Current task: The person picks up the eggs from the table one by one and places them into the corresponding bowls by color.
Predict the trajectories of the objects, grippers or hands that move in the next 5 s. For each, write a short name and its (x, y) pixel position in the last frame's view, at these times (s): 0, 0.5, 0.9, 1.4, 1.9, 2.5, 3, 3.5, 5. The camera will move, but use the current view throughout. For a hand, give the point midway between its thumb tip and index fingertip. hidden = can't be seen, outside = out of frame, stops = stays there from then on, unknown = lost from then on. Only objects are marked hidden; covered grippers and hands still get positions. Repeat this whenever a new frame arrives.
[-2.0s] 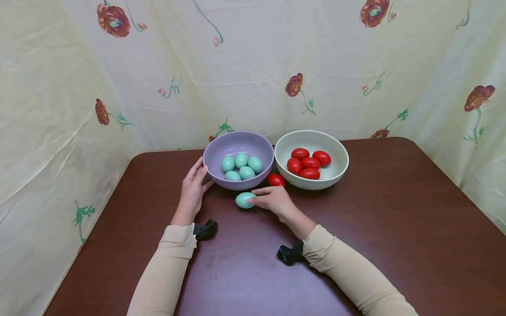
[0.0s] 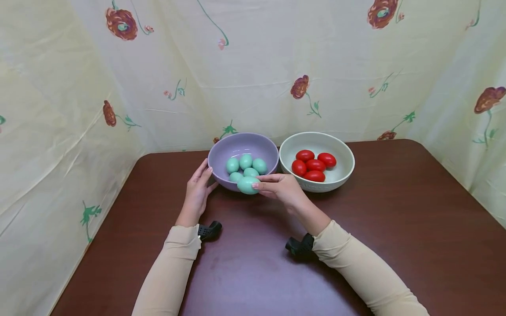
mint green egg: (249, 185) (242, 168) (231, 161) (228, 163) (228, 168) (228, 169) (230, 174) (236, 168) (236, 168)
right hand: (253, 182) (245, 165) (231, 159) (228, 161) (227, 165) (227, 166) (228, 166) (242, 169) (294, 193)

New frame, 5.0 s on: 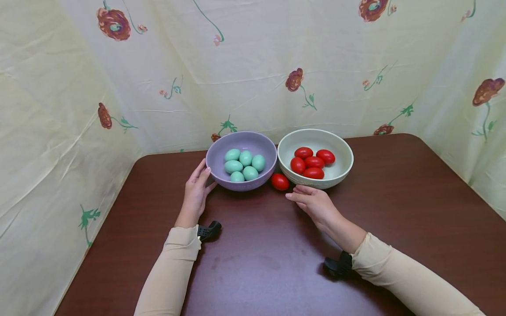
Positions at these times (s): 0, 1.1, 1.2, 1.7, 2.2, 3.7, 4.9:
red egg: (280, 182) (280, 182) (280, 182) (276, 183) (276, 182) (274, 187) (298, 157)
right hand: (292, 190) (285, 187) (285, 187) (280, 184) (276, 182) (275, 183) (298, 154)

